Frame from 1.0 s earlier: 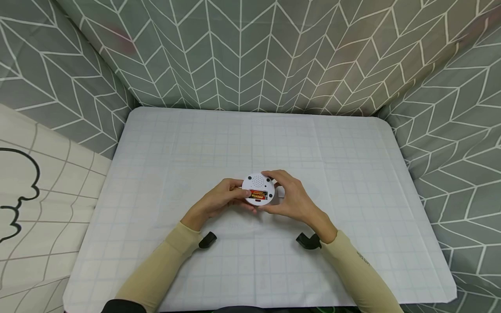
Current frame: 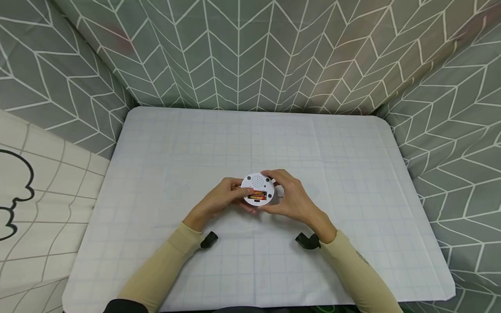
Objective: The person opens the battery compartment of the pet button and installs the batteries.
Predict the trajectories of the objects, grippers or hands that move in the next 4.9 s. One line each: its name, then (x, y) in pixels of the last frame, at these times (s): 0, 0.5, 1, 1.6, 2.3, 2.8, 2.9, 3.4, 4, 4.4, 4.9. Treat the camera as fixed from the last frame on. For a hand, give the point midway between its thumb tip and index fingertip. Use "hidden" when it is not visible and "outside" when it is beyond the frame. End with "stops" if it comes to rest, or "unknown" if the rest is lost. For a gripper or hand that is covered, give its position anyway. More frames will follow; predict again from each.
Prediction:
white battery cover: hidden hidden (284, 192) (285, 191) (282, 192) (271, 196) (268, 198) (259, 198) stops
right hand: (259, 193) (259, 193) (271, 191) (283, 194) (279, 194) (268, 200) (265, 201) (257, 203) (254, 203) (261, 200) (261, 200)

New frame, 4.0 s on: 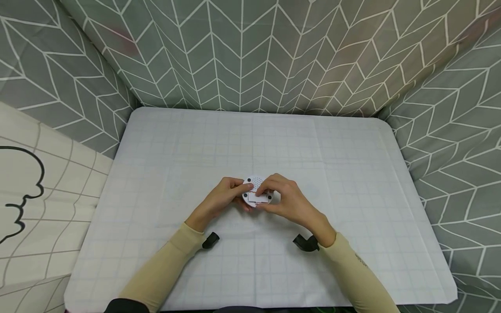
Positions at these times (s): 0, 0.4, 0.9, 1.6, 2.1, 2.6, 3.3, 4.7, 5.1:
left hand: (251, 193) (251, 190) (252, 190) (253, 191) (253, 191) (254, 191) (252, 190) (250, 182) (251, 185)
right hand: (256, 203) (262, 201) (262, 200) (260, 199) (257, 191) (255, 191) (258, 190) (261, 186) (262, 187)

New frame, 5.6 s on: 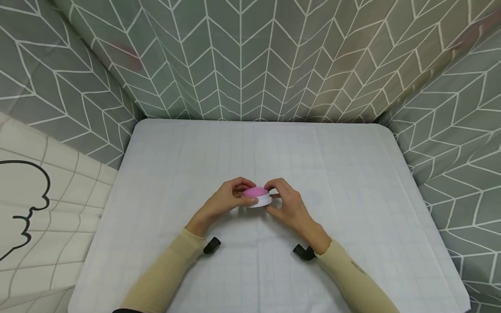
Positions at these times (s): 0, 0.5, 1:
left hand: (255, 195) (256, 200) (258, 206)
right hand: (264, 197) (259, 202) (257, 207)

